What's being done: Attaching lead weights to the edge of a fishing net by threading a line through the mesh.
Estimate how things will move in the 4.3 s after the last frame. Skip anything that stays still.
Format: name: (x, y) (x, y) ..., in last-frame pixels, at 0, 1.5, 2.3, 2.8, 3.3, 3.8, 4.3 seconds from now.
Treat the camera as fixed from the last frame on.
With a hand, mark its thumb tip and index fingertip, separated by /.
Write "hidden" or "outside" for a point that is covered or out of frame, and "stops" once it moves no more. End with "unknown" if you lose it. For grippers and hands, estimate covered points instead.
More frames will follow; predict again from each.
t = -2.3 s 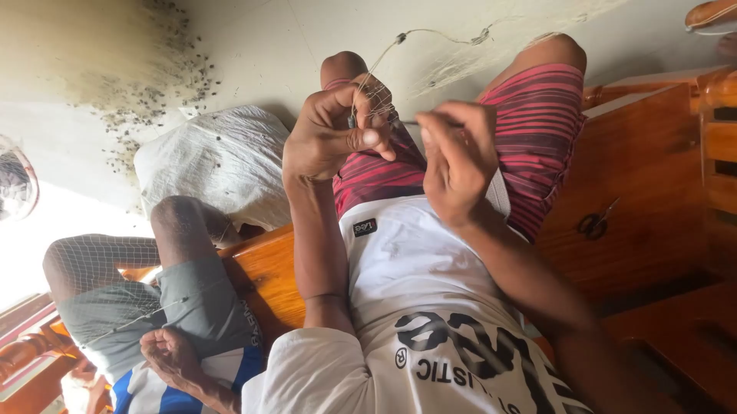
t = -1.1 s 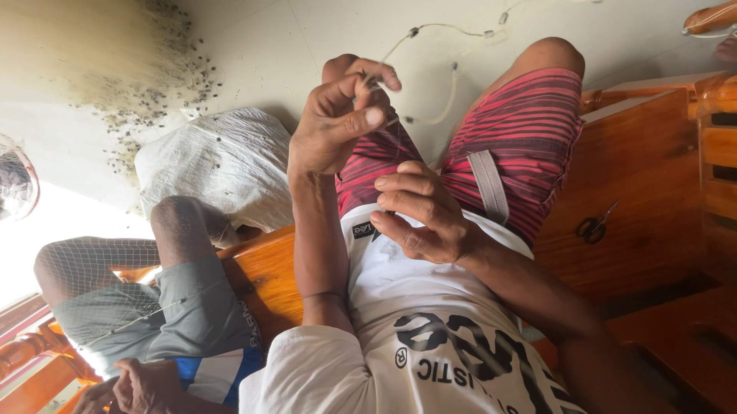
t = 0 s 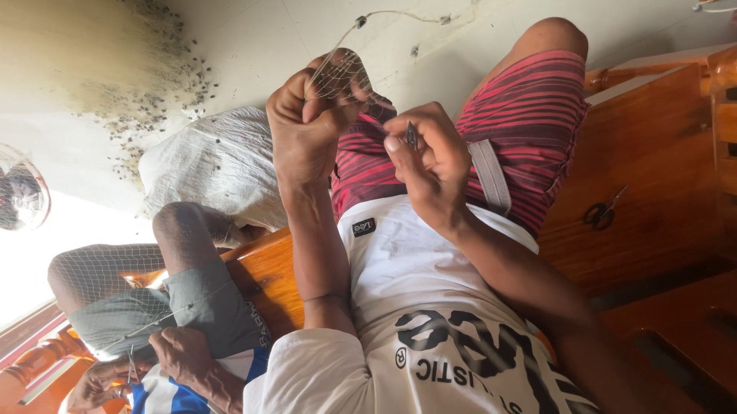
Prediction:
fishing net with weighted line: (386, 69) (397, 87) (402, 95) (399, 100) (413, 98) (412, 100) (427, 99)
dark netting needle: (411, 137) (403, 164) (425, 164) (437, 164) (441, 155) (444, 142) (448, 150)
left hand: (356, 113)/(312, 125) (352, 126)/(304, 138) (353, 131)/(308, 136) (351, 136)/(304, 138) (362, 137)/(316, 142) (370, 145)/(317, 155) (394, 151)/(331, 151)
right hand: (393, 137)/(389, 134) (376, 147)/(372, 141) (382, 156)/(377, 155) (407, 156)/(401, 154) (410, 153)/(401, 152) (395, 144)/(391, 139) (403, 144)/(400, 148)

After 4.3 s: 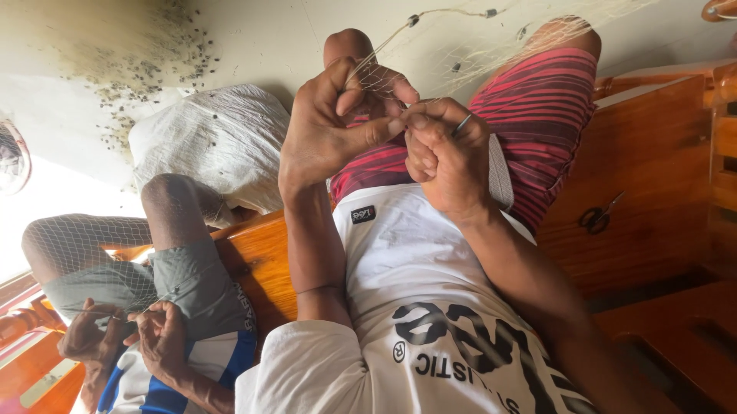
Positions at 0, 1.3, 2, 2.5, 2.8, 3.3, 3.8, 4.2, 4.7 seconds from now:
fishing net with weighted line: (443, 69) (436, 84) (423, 60) (415, 61) (412, 64) (432, 68) (444, 71) (447, 74) (450, 80)
dark netting needle: (459, 127) (444, 131) (452, 128) (477, 133) (472, 138) (464, 131) (466, 103) (458, 110) (442, 127)
left hand: (404, 122)/(339, 115) (386, 129)/(348, 139) (391, 119)/(340, 115) (380, 102)/(312, 119) (371, 101)/(303, 119) (381, 107)/(315, 133) (383, 124)/(318, 138) (375, 129)/(320, 145) (380, 131)/(325, 147)
right hand: (413, 117)/(409, 122) (399, 131)/(398, 133) (406, 130)/(399, 115) (428, 126)/(420, 125) (424, 133)/(414, 134) (424, 131)/(409, 119) (424, 101)/(449, 145) (422, 115)/(413, 129) (397, 137)/(398, 135)

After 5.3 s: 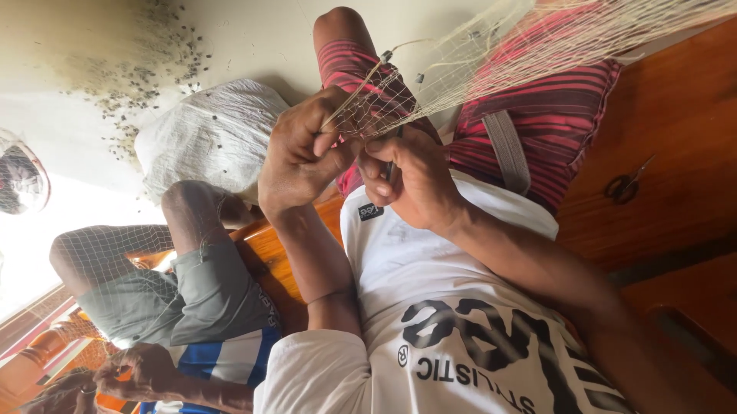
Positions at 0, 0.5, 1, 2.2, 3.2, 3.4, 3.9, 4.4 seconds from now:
fishing net with weighted line: (449, 76) (433, 70) (428, 64) (405, 75) (412, 75) (413, 85) (424, 88) (402, 38)
dark netting needle: (393, 159) (379, 155) hidden (432, 177) (377, 198) (367, 202) (360, 193) hidden
left hand: (358, 140)/(321, 155) (350, 130)/(321, 143) (347, 126)/(314, 141) (327, 143)/(276, 163) (330, 160)/(277, 148) (337, 157)/(286, 155) (355, 162)/(311, 151) (363, 112)/(297, 100)
right hand: (361, 143)/(368, 159) (359, 139)/(368, 144) (356, 134)/(370, 142) (391, 179)/(383, 178) (356, 173)/(344, 164) (353, 179)/(335, 164) (345, 170)/(335, 175) (382, 157)/(378, 143)

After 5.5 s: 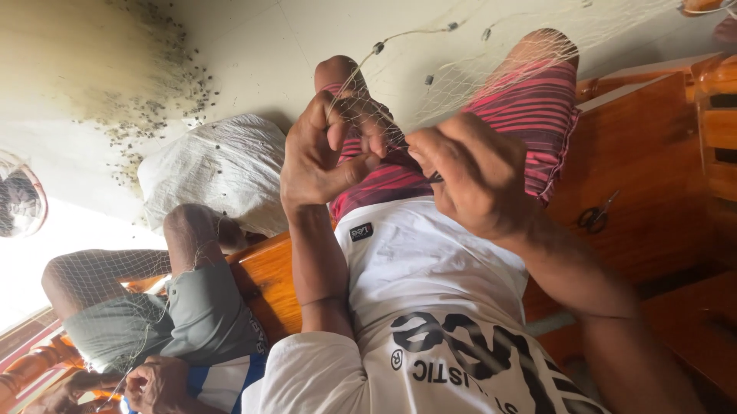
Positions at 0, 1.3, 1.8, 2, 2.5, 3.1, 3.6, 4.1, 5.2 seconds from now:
fishing net with weighted line: (432, 83) (422, 67) (444, 52) (405, 60) (416, 63) (426, 75) (434, 74) (439, 76) (447, 84)
dark netting needle: (435, 178) (707, 140) (188, 136) (292, 129) (410, 120) (413, 135) (398, 134) hidden (423, 144)
left hand: (386, 161)/(340, 152) (370, 133)/(328, 116) (380, 129)/(338, 112) (369, 117)/(328, 110) (382, 118)/(337, 106) (394, 141)/(345, 120) (397, 128)/(357, 124) (395, 138)/(344, 123) (407, 148)/(364, 136)
right hand: (422, 143)/(413, 139) (654, 189)/(682, 139) (220, 152)/(147, 126) (443, 123)/(406, 131) (429, 120)/(418, 109) (431, 134)/(433, 128) (393, 140)/(395, 119) (483, 169)/(471, 167) (429, 152)/(434, 133)

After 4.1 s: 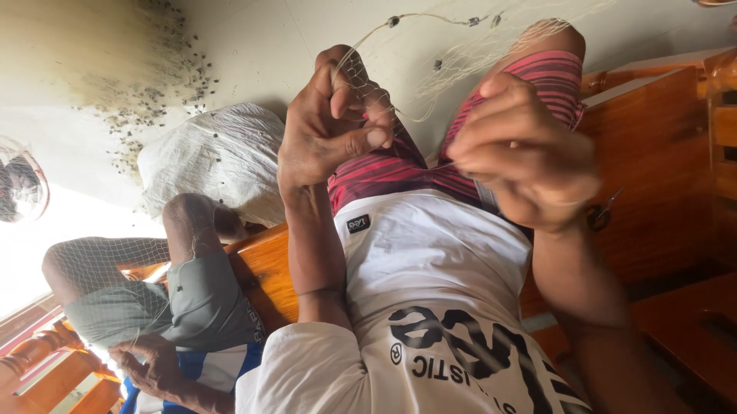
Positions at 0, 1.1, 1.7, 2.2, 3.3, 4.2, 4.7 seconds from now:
fishing net with weighted line: (432, 69) (441, 77) (446, 74) (447, 74) (440, 77) (425, 71) (431, 82)
dark netting needle: hidden (413, 139) (550, 131) (586, 109) (439, 126) (431, 147) (443, 164)
left hand: (385, 133)/(333, 117) (399, 143)/(355, 130) (400, 142)/(351, 123) (396, 139)/(351, 122) (384, 138)/(339, 137) (371, 144)/(323, 133) (382, 149)/(339, 137)
right hand: (473, 167)/(460, 165) (420, 148)/(425, 129) (552, 139)/(554, 132) (568, 125)/(561, 113) (399, 138)/(402, 135) (398, 153)/(394, 148) (416, 165)/(405, 166)

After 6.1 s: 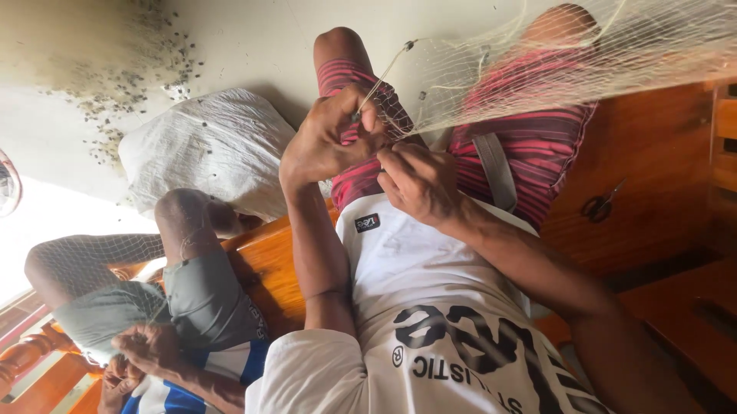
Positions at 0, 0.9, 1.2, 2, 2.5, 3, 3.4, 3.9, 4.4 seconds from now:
fishing net with weighted line: (455, 86) (461, 16) (439, 19) (447, 22) (433, 41) (424, 46) (424, 54) (451, 56) (450, 37)
dark netting needle: hidden (428, 76) (418, 80) (415, 94) (474, 146) (471, 102) (453, 107) (420, 149) hidden
left hand: (385, 140)/(371, 129) (391, 46)/(399, 48) (360, 49)/(369, 61) (402, 70)/(342, 54) (393, 79)/(339, 71) (392, 89)/(334, 85) (399, 98)/(342, 95) (413, 127)/(369, 104) (396, 81)/(351, 68)
right hand: (392, 158)/(381, 160) (416, 100)/(406, 101) (399, 101)/(389, 102) (399, 114)/(391, 116) (472, 162)/(452, 135) (485, 98)/(464, 92) (463, 98)/(451, 107) (403, 147)/(395, 153) (367, 233)/(352, 227)

